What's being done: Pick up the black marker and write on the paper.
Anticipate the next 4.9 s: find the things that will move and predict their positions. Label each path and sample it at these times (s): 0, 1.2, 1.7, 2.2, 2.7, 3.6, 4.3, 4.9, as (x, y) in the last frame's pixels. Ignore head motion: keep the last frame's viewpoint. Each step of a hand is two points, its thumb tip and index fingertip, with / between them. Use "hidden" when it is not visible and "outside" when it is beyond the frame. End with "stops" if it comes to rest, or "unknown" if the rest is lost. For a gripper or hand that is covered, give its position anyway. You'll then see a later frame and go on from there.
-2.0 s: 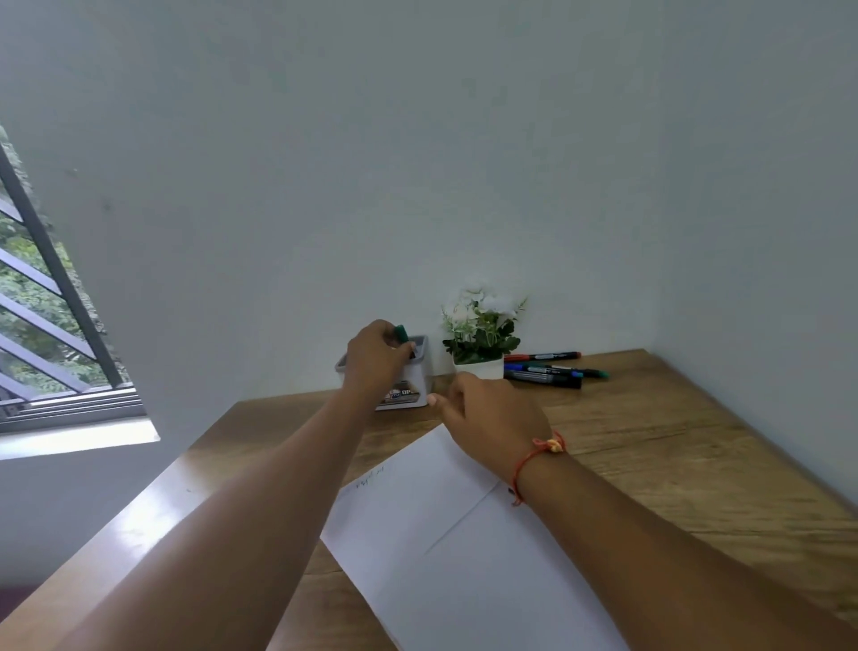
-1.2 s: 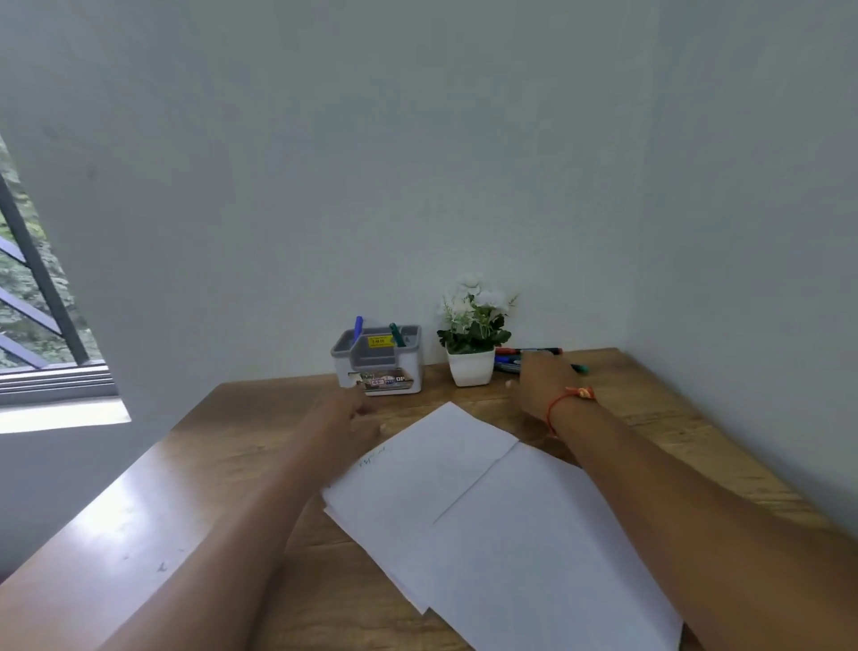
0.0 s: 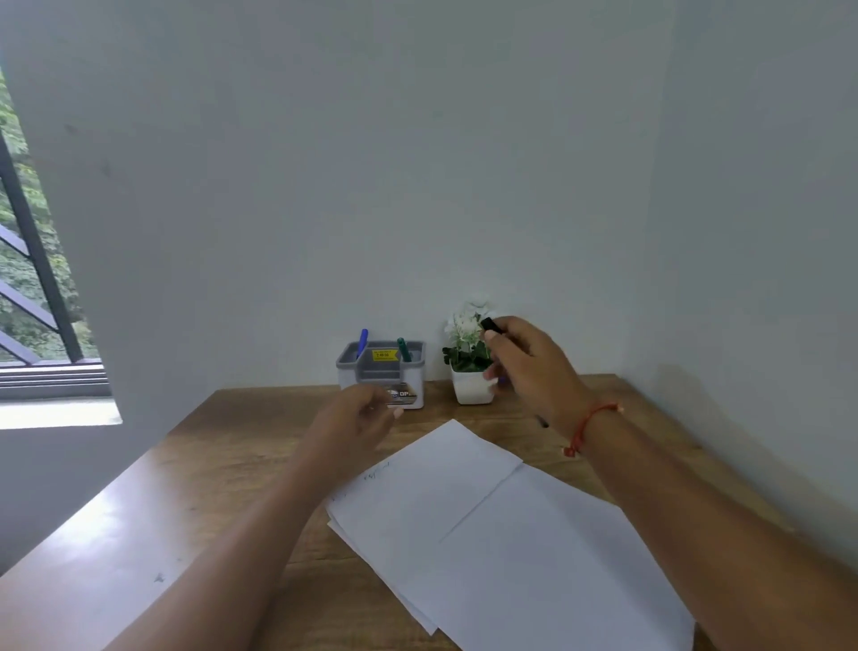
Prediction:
black marker: (493, 330) (451, 412) (435, 416) (455, 396) (444, 428) stops
black marker cap: hidden (410, 398) (391, 423) (373, 447) stops
left hand: (397, 408)/(394, 403) (402, 397)/(405, 393) (372, 412)/(386, 418) (394, 460)/(401, 455) stops
right hand: (487, 332)/(477, 327) (434, 406)/(440, 394) (456, 412)/(436, 408) (431, 400)/(420, 420) (420, 438)/(420, 454) (424, 439)/(431, 460) (427, 440)/(433, 459) (430, 437)/(437, 455)

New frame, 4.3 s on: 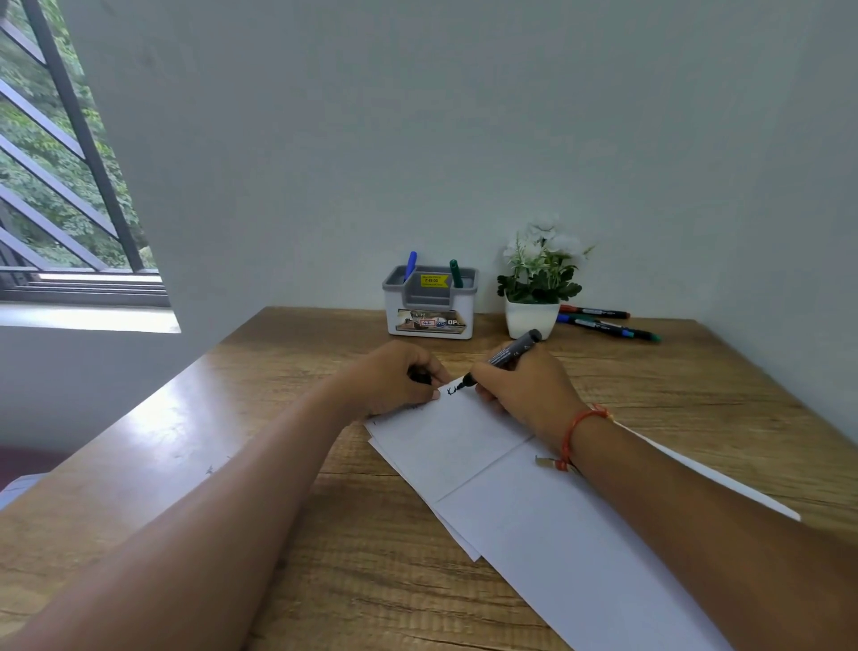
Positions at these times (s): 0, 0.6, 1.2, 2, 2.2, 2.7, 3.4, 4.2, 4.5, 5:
black marker: (500, 360) (502, 358) (508, 356) (512, 355) (514, 353) (520, 350) (523, 349) (521, 336) (492, 336) (490, 339)
black marker cap: (420, 375) (420, 375) (419, 375) (420, 375) (419, 376) (418, 375) (419, 375) (411, 347) (414, 341) (428, 338)
left hand: (435, 389)/(449, 380) (436, 390)/(450, 383) (435, 390)/(450, 383) (436, 389)/(449, 382) (435, 389)/(449, 382) (436, 390)/(449, 383) (437, 391)/(450, 383) (426, 329)/(437, 338) (415, 327)/(427, 322) (426, 322)/(434, 328)
right hand: (478, 370)/(482, 390) (480, 368)/(487, 387) (486, 364)/(490, 388) (491, 360)/(493, 377) (492, 359)/(496, 375) (497, 352)/(496, 365) (506, 349)/(500, 367) (502, 325)/(501, 333) (492, 331)/(484, 331) (483, 335)/(476, 332)

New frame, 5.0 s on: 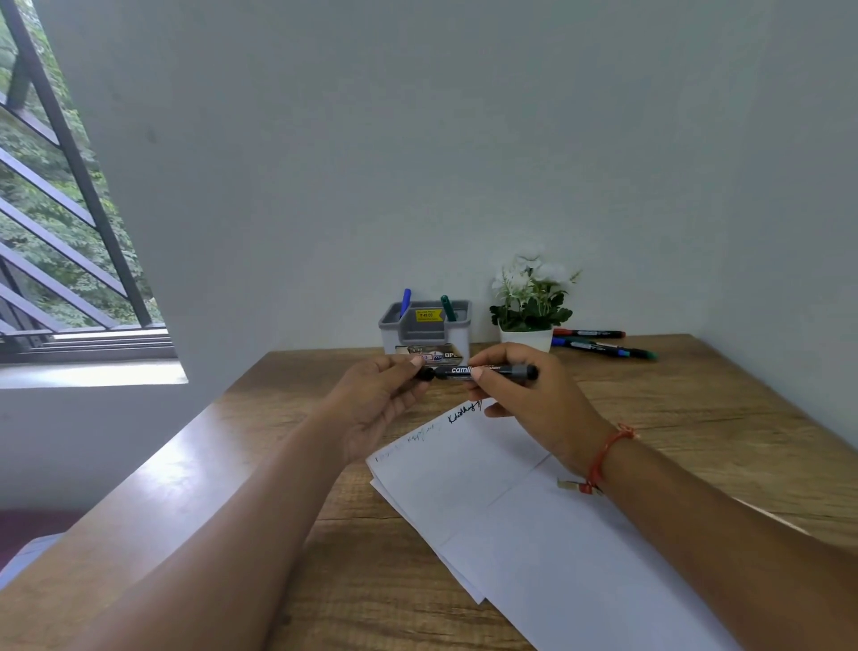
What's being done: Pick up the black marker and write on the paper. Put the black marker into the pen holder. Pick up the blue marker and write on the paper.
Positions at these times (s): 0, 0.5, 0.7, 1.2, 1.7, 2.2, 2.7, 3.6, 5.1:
black marker: (483, 372) (478, 373) (480, 365) (458, 351) (361, 288) (389, 307) stops
blue marker: (591, 346) (591, 346) (591, 346) (591, 346) (591, 346) (591, 346) (591, 346) (591, 346) (551, 375)
left hand: (421, 359)/(429, 363) (422, 358)/(431, 362) (426, 356)/(434, 357) (415, 345)/(417, 338) (337, 276)/(324, 275) (379, 289)/(382, 286) (416, 348)/(413, 341) (451, 387)/(451, 385) (533, 420)/(519, 409)
right hand: (475, 369)/(468, 366) (474, 378)/(466, 364) (479, 365)/(469, 360) (498, 335)/(482, 338) (486, 364)/(485, 349) (485, 367)/(488, 353) (481, 376)/(488, 362) (586, 361)/(600, 344) (569, 321)/(571, 346)

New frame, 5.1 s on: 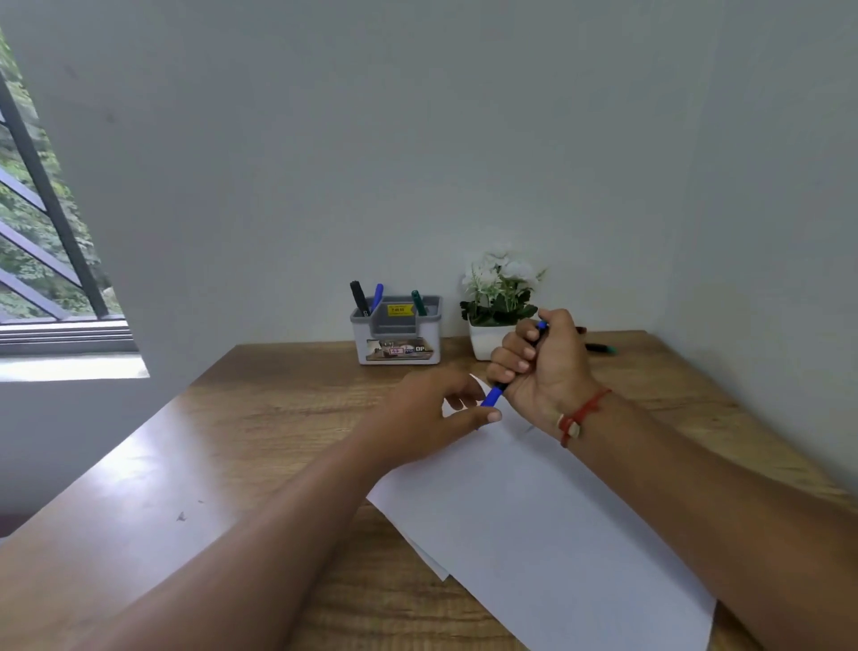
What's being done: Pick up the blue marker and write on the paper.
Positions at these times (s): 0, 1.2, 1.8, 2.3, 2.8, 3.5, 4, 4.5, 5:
blue marker: (515, 368) (484, 368) (488, 360) (517, 362) (501, 357) stops
blue marker cap: (492, 397) (440, 377) (434, 372) (414, 392) (419, 405) stops
left hand: (498, 410)/(485, 400) (452, 384)/(463, 371) (445, 378)/(463, 366) (423, 391)/(437, 394) (445, 416)/(444, 400) stops
right hand: (533, 317)/(534, 340) (467, 358)/(461, 363) (491, 344)/(459, 356) (480, 357)/(482, 371) (474, 382)/(470, 380) (468, 392)/(468, 393) (470, 386)/(473, 396) stops

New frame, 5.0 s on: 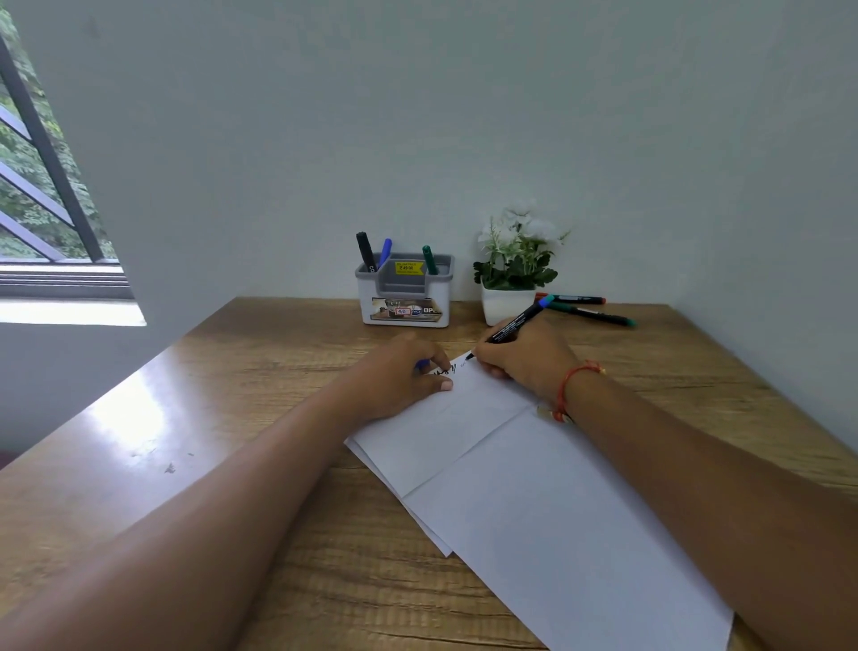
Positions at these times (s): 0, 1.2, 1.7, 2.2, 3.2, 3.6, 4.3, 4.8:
right hand: (484, 349)/(485, 360) (490, 347)/(487, 346) (495, 346)/(492, 344) (492, 343)/(494, 350) (497, 343)/(495, 345) (498, 344)/(492, 346) (499, 344)/(499, 342) (497, 340)/(500, 342)

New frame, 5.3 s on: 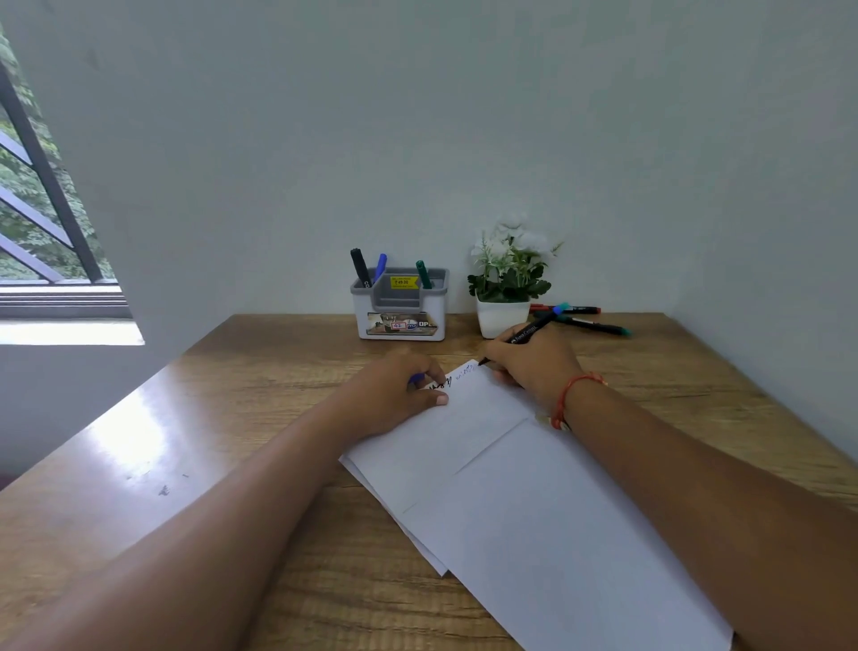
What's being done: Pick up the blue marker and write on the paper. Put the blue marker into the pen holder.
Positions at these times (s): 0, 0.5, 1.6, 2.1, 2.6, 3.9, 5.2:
blue marker: (523, 334) (521, 317) (477, 329) (462, 335) (459, 336) (435, 272) (440, 279)
blue marker cap: (417, 380) (400, 343) (413, 343) (417, 344) (417, 345) hidden hidden
left hand: (447, 394)/(448, 378) (416, 345)/(412, 323) (434, 353)/(430, 334) (437, 355)/(430, 342) (446, 358)/(433, 344) (436, 247)/(431, 260) (451, 385)/(443, 376)
right hand: (494, 347)/(499, 346) (476, 324)/(482, 328) (459, 319)/(452, 328) (466, 310)/(464, 330) (463, 318)/(461, 330) (509, 307)/(513, 311) (572, 335)/(589, 330)

